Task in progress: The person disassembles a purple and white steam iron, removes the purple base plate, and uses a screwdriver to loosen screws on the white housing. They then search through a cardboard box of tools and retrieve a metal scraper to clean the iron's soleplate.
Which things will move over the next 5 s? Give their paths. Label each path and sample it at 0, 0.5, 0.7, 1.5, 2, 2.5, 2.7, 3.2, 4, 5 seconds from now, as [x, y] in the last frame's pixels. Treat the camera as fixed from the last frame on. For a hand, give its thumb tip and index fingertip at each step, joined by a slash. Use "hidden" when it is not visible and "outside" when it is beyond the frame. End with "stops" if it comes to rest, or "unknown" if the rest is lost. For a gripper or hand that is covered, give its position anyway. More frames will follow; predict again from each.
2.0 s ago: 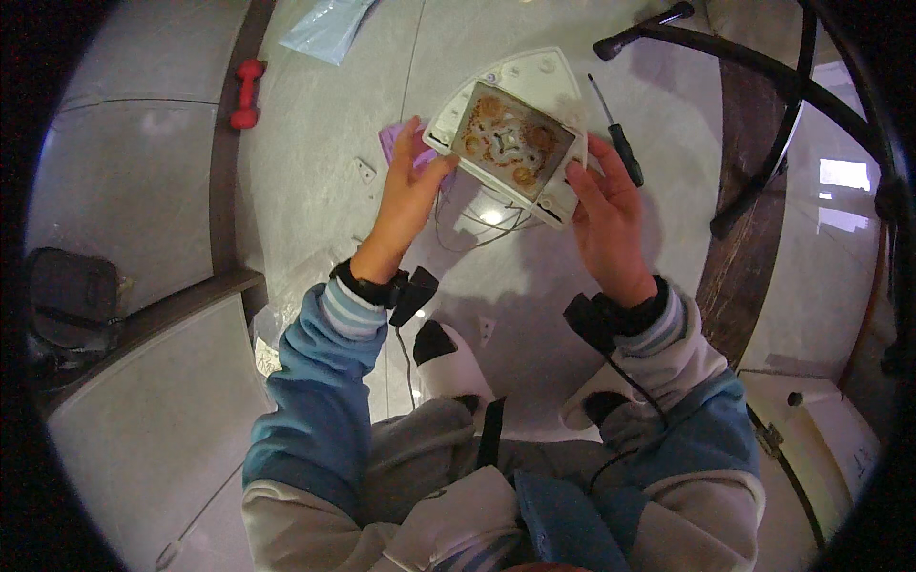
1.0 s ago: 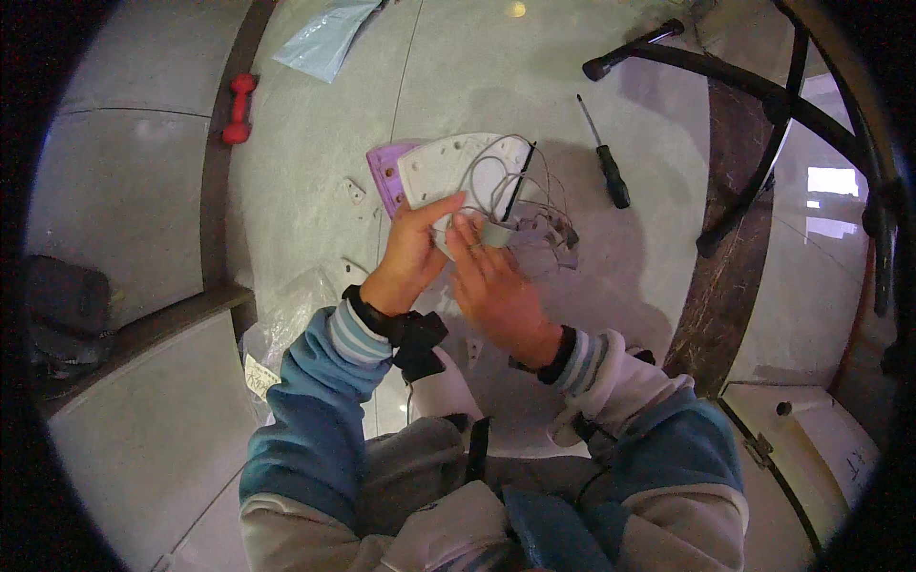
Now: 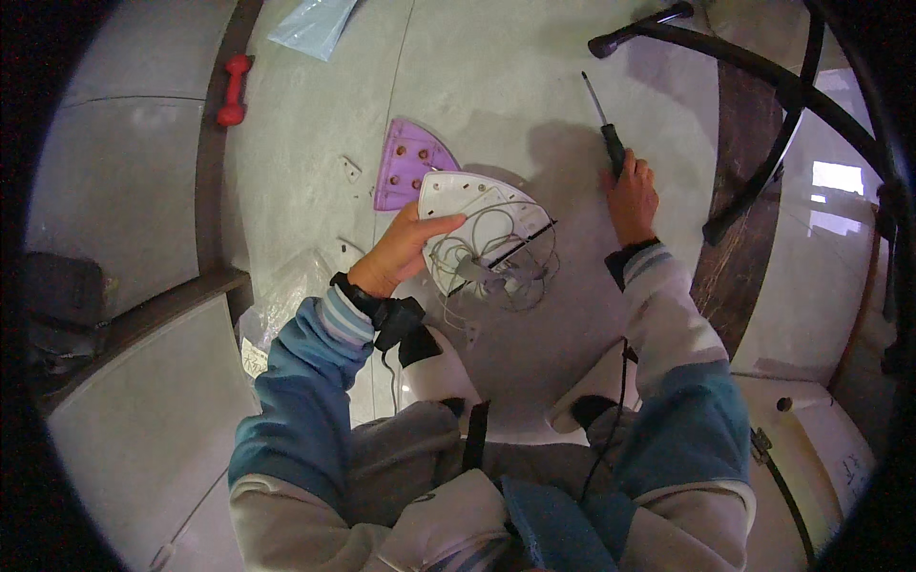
black-handled screwdriver: [608, 133] [610, 185] [579, 220] [555, 240] [559, 236] [550, 237] [547, 236] [549, 233] [558, 238] [508, 336]
left hand: [460, 219]/[471, 196] [472, 212]/[479, 197] [473, 207]/[478, 194] [476, 202]/[480, 189] [482, 209]/[480, 194] [483, 207]/[482, 181] [488, 206]/[484, 177] [490, 201]/[484, 175] [492, 206]/[488, 180] [444, 316]/[439, 290]
right hand: [608, 169]/[629, 156] [614, 215]/[621, 221] [588, 251]/[594, 246] [568, 270]/[575, 251] [573, 269]/[584, 252] [563, 264]/[574, 270] [559, 264]/[570, 270] [562, 271]/[579, 252] [568, 261]/[577, 266] [526, 356]/[534, 346]

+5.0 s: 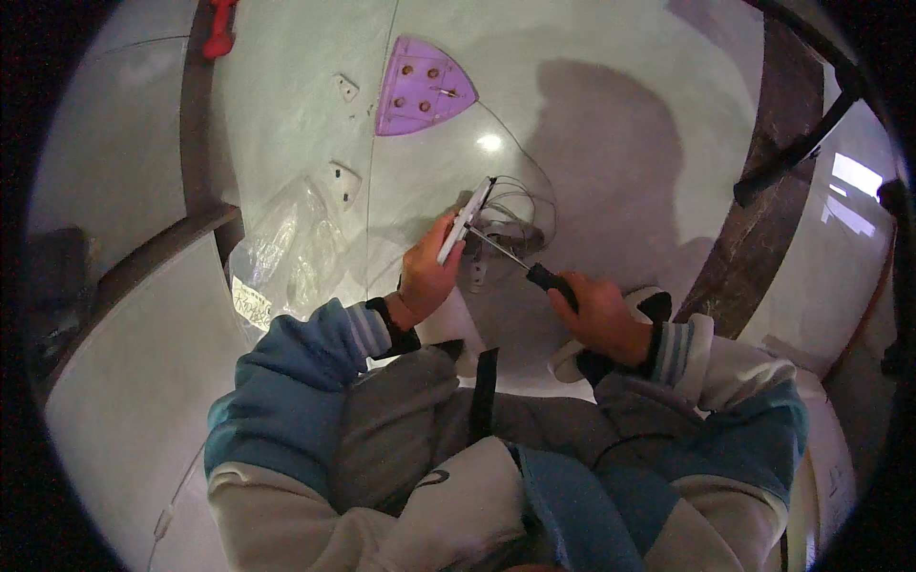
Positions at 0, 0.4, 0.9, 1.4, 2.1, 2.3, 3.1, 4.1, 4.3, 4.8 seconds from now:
black-handled screwdriver: [534, 272] [544, 274] [551, 269] [558, 276] [603, 272] [602, 266] [604, 266] [606, 269] [607, 270] [594, 264]
left hand: [459, 244]/[454, 212] [462, 263]/[456, 223] [453, 243]/[463, 219] [474, 237]/[478, 224] [526, 243]/[534, 234] [520, 242]/[531, 231] [526, 242]/[533, 234] [537, 264]/[539, 226] [543, 283]/[543, 228] [531, 239]/[525, 199]
right hand: [553, 297]/[562, 286] [561, 295]/[566, 290] [571, 288]/[573, 277] [575, 295]/[574, 286] [624, 288]/[622, 279] [624, 284]/[622, 272] [620, 286]/[625, 265] [619, 283]/[621, 276] [620, 285]/[622, 277] [607, 278]/[607, 284]

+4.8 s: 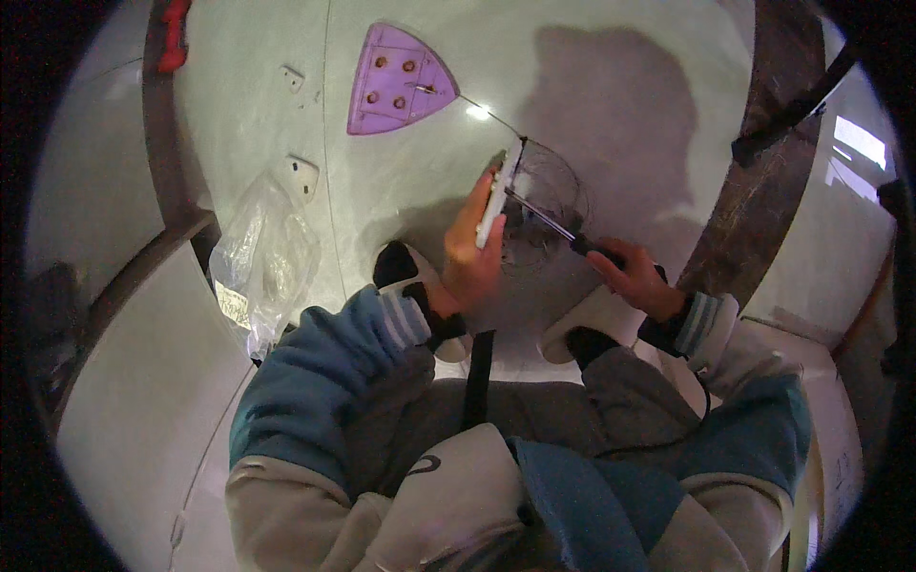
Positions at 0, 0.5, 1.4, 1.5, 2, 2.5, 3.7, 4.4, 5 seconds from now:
black-handled screwdriver: [577, 242] [511, 131] [516, 118] [512, 114] [512, 115] [516, 108] [518, 106] [563, 147] [578, 161]
left hand: [500, 220]/[489, 177] [425, 102]/[422, 82] [412, 102]/[412, 87] [414, 100]/[412, 84] [413, 98]/[413, 84] [415, 100]/[412, 86] [418, 94]/[416, 84] [471, 121]/[449, 63] [495, 143]/[473, 73]
right hand: [591, 258]/[593, 263] [520, 149]/[535, 176] [532, 120]/[544, 166] [525, 127]/[545, 159] [523, 134]/[549, 145] [523, 135]/[554, 129] [545, 130]/[549, 117] [575, 166]/[577, 156] [583, 177]/[581, 176]

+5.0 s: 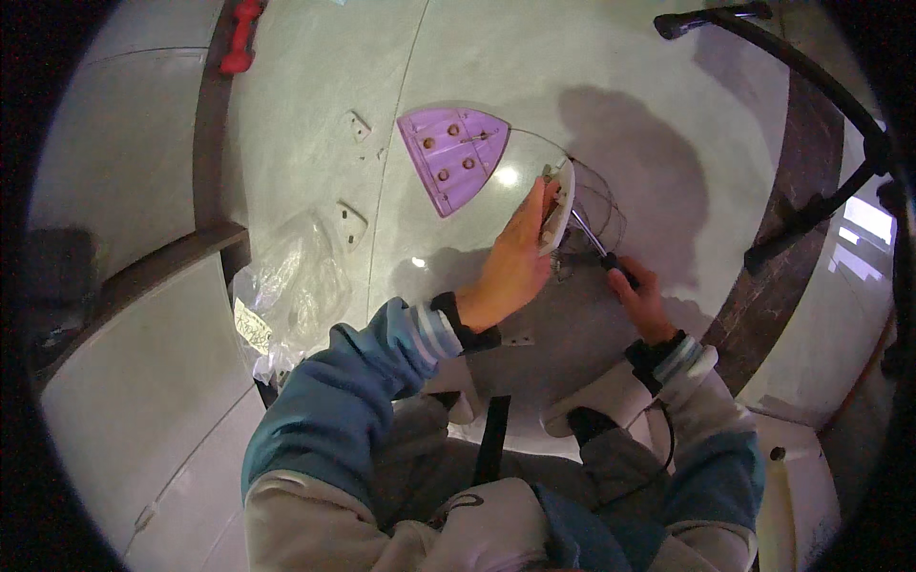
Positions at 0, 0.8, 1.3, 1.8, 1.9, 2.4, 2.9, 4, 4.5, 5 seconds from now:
small white triangular plastic piece: [349, 225] [349, 225] [349, 225] [352, 218] [349, 224] [489, 167] [554, 187] hidden hidden hidden
left hand: [543, 239]/[539, 175] [546, 244]/[531, 183] [535, 261]/[518, 196] [367, 215]/[344, 204] [365, 226]/[343, 213] [472, 170]/[470, 154] [539, 199]/[546, 184] [552, 224]/[548, 190] [544, 208]/[544, 183] [547, 202]/[548, 179]
right hand: [609, 275]/[606, 272] [616, 267]/[610, 264] [619, 264]/[615, 264] [613, 267]/[613, 266] [614, 266]/[613, 266] [609, 266]/[609, 264] [608, 267]/[606, 261] [605, 272]/[616, 256] [610, 280]/[623, 259] [631, 290]/[633, 256]

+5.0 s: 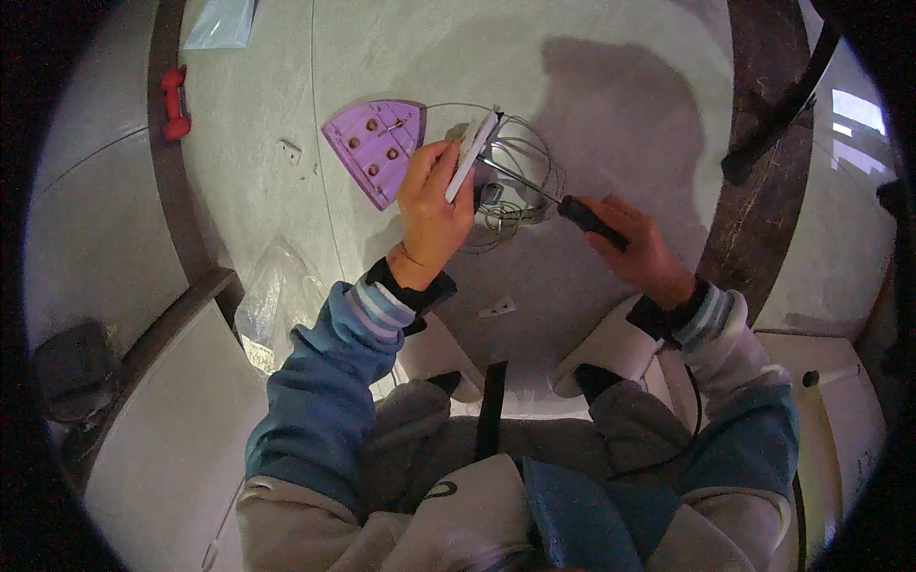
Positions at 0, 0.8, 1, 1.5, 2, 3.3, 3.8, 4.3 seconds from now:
black-handled screwdriver: [567, 206] [557, 206] [541, 202] [517, 195] [526, 193] [517, 191] [528, 191] [522, 184]
left hand: [467, 168]/[458, 145] [460, 161]/[448, 140] [443, 155]/[426, 138] [423, 147]/[415, 132] stops
right hand: [587, 234]/[578, 198] [576, 242]/[578, 208] [563, 229]/[571, 200] [541, 227]/[540, 211] [568, 206]/[539, 218] [537, 226]/[545, 203] [564, 215]/[553, 204] [547, 220]/[560, 205]

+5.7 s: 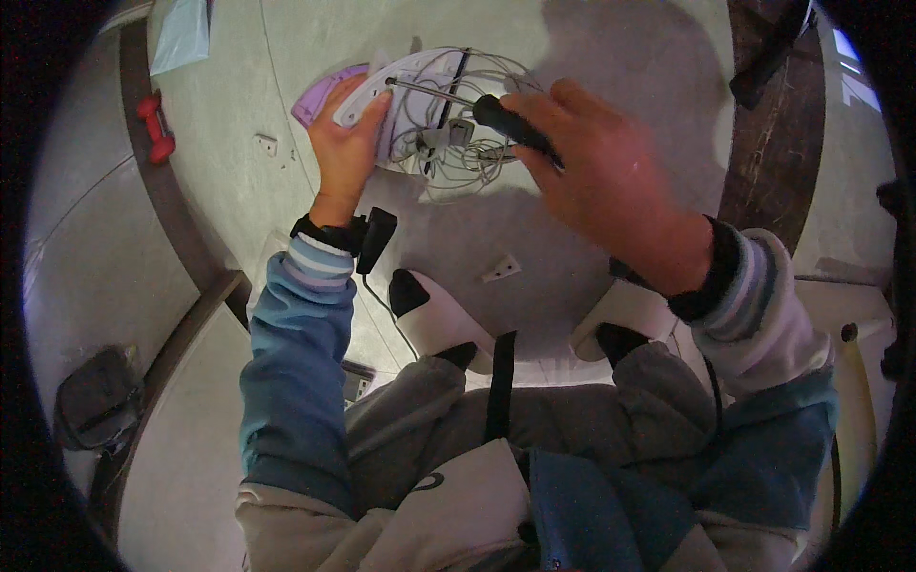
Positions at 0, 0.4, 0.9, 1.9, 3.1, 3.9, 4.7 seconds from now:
black-handled screwdriver: [487, 110] [479, 115] [479, 119] [491, 116] [477, 111] [537, 132] [546, 136]
left hand: [386, 96]/[373, 82] [387, 96]/[376, 82] [391, 94]/[377, 75] [393, 94]/[379, 77] [386, 92]/[378, 77] [413, 113]/[394, 96] [419, 116]/[397, 98]
right hand: [511, 148]/[516, 113] [516, 147]/[512, 120] [529, 168]/[516, 127] [536, 157]/[527, 116] [534, 150]/[505, 107] [573, 161]/[571, 124] [579, 156]/[585, 131]

